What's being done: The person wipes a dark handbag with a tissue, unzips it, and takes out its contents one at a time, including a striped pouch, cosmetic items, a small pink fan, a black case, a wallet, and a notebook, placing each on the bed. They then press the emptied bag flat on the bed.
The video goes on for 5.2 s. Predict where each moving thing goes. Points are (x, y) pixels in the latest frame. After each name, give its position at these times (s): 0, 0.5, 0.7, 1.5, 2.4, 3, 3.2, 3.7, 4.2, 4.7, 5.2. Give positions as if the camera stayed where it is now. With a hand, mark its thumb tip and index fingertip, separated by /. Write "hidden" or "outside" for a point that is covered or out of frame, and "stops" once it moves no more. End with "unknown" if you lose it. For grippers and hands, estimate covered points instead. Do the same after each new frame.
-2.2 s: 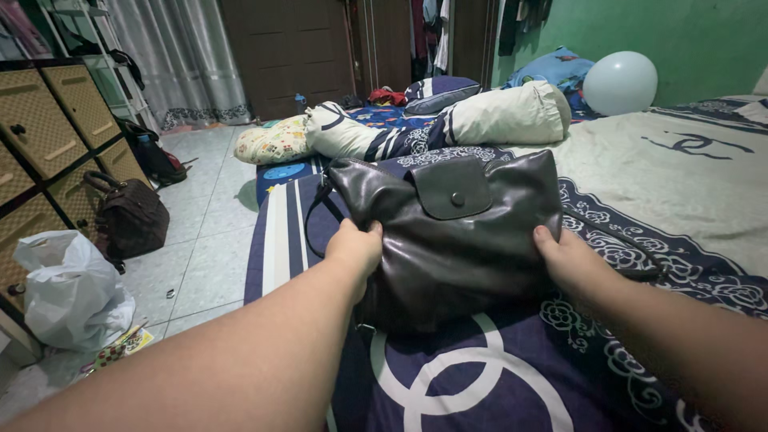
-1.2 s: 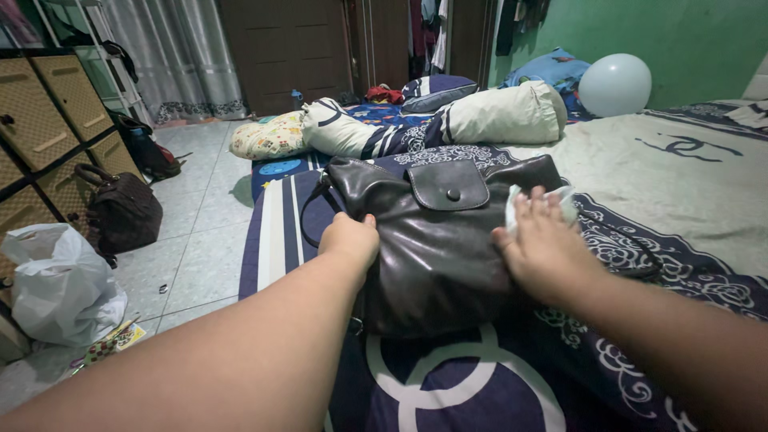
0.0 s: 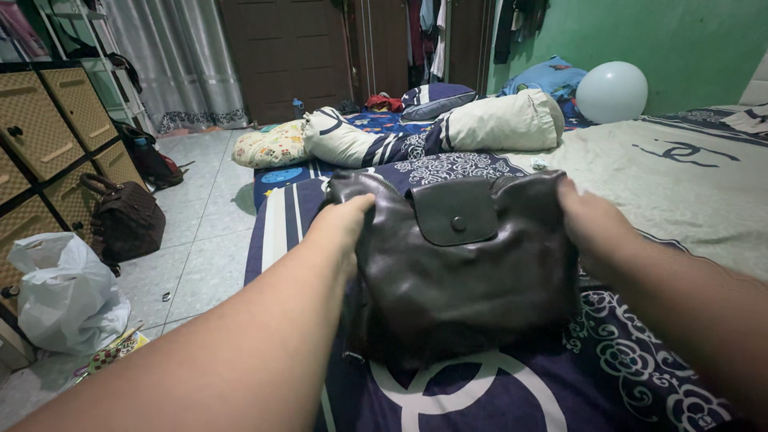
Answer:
dark leather handbag: (458, 266) (511, 213) (543, 170) (453, 328) (442, 292) (436, 246) (440, 215) (455, 234) (436, 244) (458, 253) (450, 252)
white tissue: hidden hidden hidden (464, 207) (493, 234) (461, 204) (458, 185) (536, 187) (593, 188) (636, 189) (517, 136)
left hand: (374, 190)/(384, 199) (402, 171)/(372, 163) (430, 180)/(424, 179) (406, 245)/(420, 231) (393, 233)/(400, 237) (354, 154)/(372, 161) (356, 161)/(372, 161) (445, 184)/(457, 167) (352, 181)/(339, 182) (370, 192)/(376, 201) (368, 175)/(369, 170)
right hand: (561, 183)/(539, 207) (566, 132)/(560, 143) (548, 125)/(546, 133) (474, 184)/(458, 195) (473, 258)/(470, 223) (415, 235)/(434, 225) (434, 240)/(452, 202) (560, 197)/(547, 181) (522, 210)/(529, 208) (646, 179)/(648, 195) (490, 224)/(483, 191)

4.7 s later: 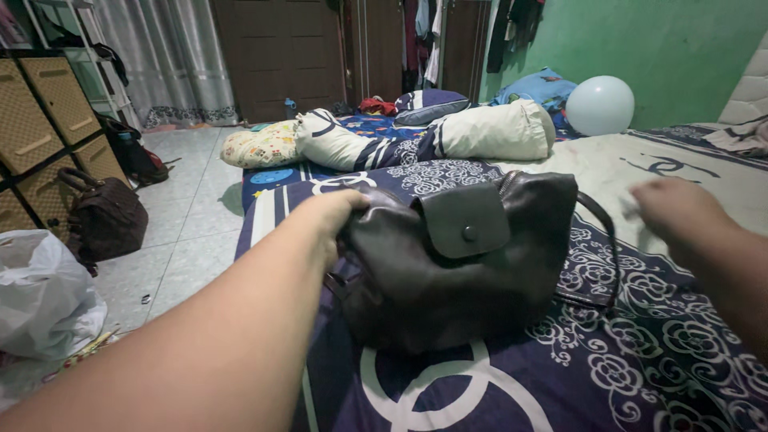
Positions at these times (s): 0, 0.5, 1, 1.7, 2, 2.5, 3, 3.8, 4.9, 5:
dark leather handbag: (454, 262) (445, 261) (443, 265) (447, 261) (446, 265) (438, 268) (443, 261) (496, 263) (476, 267) (471, 268)
white tissue: (629, 204) (516, 148) hidden hidden hidden hidden hidden hidden hidden hidden
left hand: (367, 197)/(373, 207) (365, 180)/(366, 175) (375, 187)/(372, 195) (377, 193)/(381, 202) (356, 174)/(357, 168) (361, 159)/(361, 151) (344, 146)/(347, 132) (559, 169)/(548, 136) (434, 208)/(421, 189) (435, 205)/(421, 184)
right hand: (639, 195)/(640, 211) (486, 234)/(480, 201) (473, 231)/(472, 186) (498, 124)/(503, 119) (451, 174)/(442, 161) (406, 175)/(400, 172) (546, 183)/(537, 190) (576, 162)/(568, 135) (584, 166)/(615, 118) (545, 168)/(557, 118)

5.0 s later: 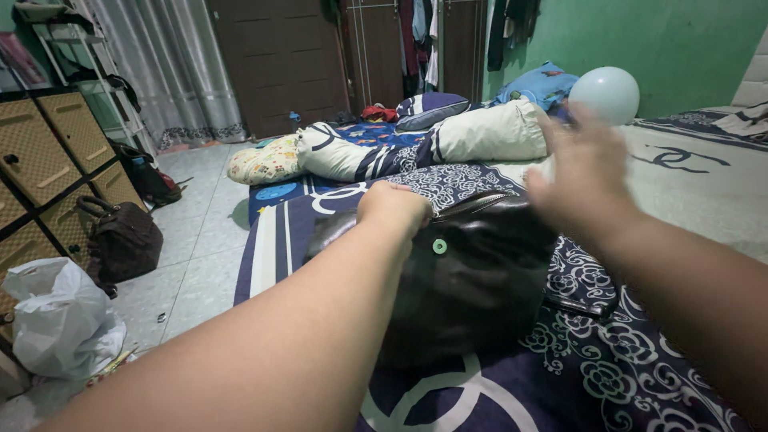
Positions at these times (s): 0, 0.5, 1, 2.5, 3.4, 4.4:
dark leather handbag: (462, 278) (438, 286) (424, 284) (438, 283) (449, 284) (448, 286)
pink wet wipes pack: hidden hidden hidden (384, 237) (569, 155) (490, 162)
left hand: (422, 218)/(408, 198) (359, 210)/(351, 206) (321, 201)/(310, 212) (359, 227)/(353, 203) (365, 222)/(361, 199) (398, 137)/(411, 149)
right hand: (525, 176)/(532, 126) (483, 224)/(466, 220) (461, 229)/(472, 242) (461, 241)/(441, 223) (612, 143)/(588, 166) (561, 157)/(554, 166)

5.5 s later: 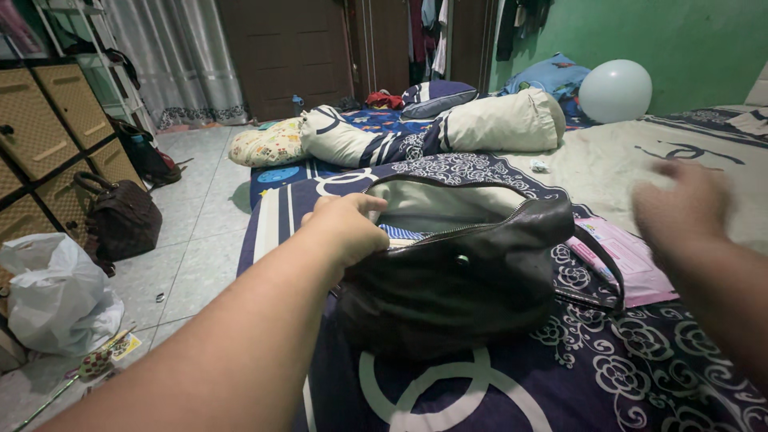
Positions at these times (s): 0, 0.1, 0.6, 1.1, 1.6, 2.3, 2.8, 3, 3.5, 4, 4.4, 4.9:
dark leather handbag: (450, 270) (448, 270) (440, 282) (447, 271) (431, 256) (419, 243) (416, 225) stops
blue striped pouch: (402, 234) (402, 234) (401, 247) (521, 67) (518, 360) (490, 340) (513, 320) (534, 318) (508, 323) (501, 328) (501, 334) (496, 339)
white and blue plaster packet: hidden hidden hidden hidden hidden hidden hidden hidden hidden hidden (518, 309) (493, 325)
left hand: (384, 248)/(383, 203) (386, 255)/(382, 205) (385, 257)/(381, 210) (380, 243)/(376, 207) (364, 205)/(359, 182) (367, 174)/(329, 128) (549, 269)/(533, 244) (562, 274)/(554, 265) (445, 307)/(437, 297) (466, 312)/(470, 314) (498, 311)/(501, 308) (475, 338)/(469, 292)
right hand: (649, 200)/(653, 173) (567, 155)/(554, 143) (426, 247)/(424, 236) outside (495, 311)/(473, 313) (480, 303)/(452, 306) (555, 255)/(556, 268) (568, 247)/(571, 264) (583, 247)/(582, 259) (544, 273)/(530, 273) (533, 281)/(521, 270) (511, 340)/(490, 289)

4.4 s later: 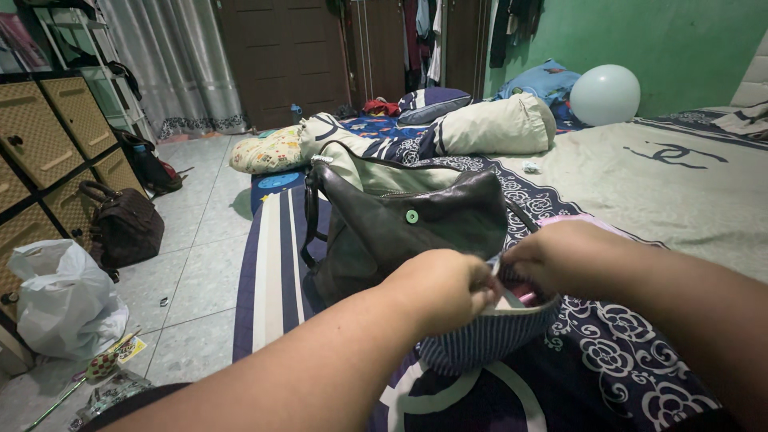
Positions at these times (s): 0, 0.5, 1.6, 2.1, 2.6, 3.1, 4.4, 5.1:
blue striped pouch: (492, 324) (488, 330) (495, 323) (484, 331) (488, 321) (491, 323) (485, 339) (489, 334)
white and blue plaster packet: (506, 300) (485, 316) (589, 310) stops
hot pink cosmetic tube: hidden hidden (499, 313) (487, 303) (600, 237) (586, 262) (605, 281) (605, 281)
small blue cosmetic stick: hidden hidden hidden hidden (489, 317) (489, 317) hidden (476, 279)
left hand: (488, 301)/(491, 300) (467, 328)/(461, 286) (474, 339)/(472, 239) (467, 328)/(464, 235) (445, 313)/(440, 233) (447, 310)/(445, 236) (466, 331)/(463, 244) (471, 308)/(467, 245)
right hand: (522, 275)/(511, 265) (503, 332)/(482, 284) (516, 240)/(512, 240) (507, 309)/(498, 295) (635, 288)/(601, 265) (601, 281)/(602, 283) (500, 344)/(484, 320) (486, 294)/(474, 275)

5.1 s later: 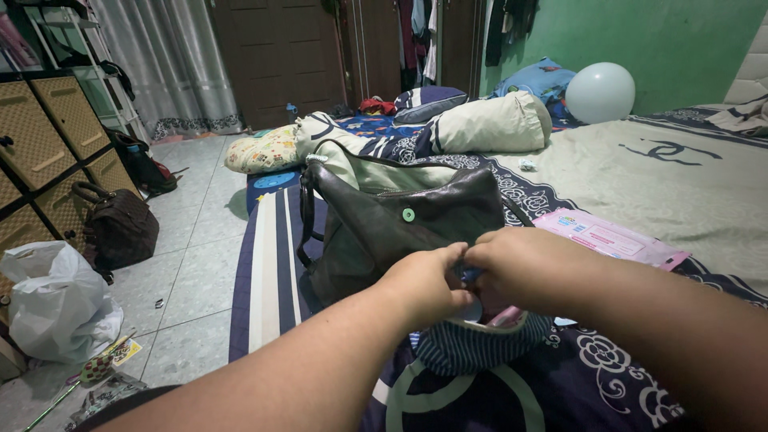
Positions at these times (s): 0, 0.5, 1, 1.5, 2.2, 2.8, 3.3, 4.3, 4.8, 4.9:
small blue cosmetic stick: (470, 276) (605, 249) hidden hidden hidden hidden hidden hidden hidden hidden
thin red cosmetic pencil: hidden (467, 267) (480, 254) (485, 243) (604, 270) hidden hidden hidden hidden hidden
pale pink cosmetic tube: (506, 317) (506, 317) (506, 317) (506, 317) (506, 317) (506, 317) (506, 324) (616, 276) hidden hidden
left hand: (466, 305)/(462, 243) (469, 291)/(467, 254) (474, 280)/(470, 265) (483, 251)/(476, 243) (458, 264)/(459, 242) (450, 274)/(461, 268) (455, 324)/(461, 271) (454, 317)/(454, 269) (451, 313)/(459, 269) (452, 317)/(463, 273)
right hand: (480, 290)/(469, 272) (603, 262)/(609, 262) (587, 238)/(596, 236) (487, 252)/(479, 235) (628, 304)/(628, 299) (541, 206)/(545, 198) (515, 334)/(498, 331) (621, 296)/(625, 300) (509, 276)/(498, 273) (499, 321)/(487, 315)

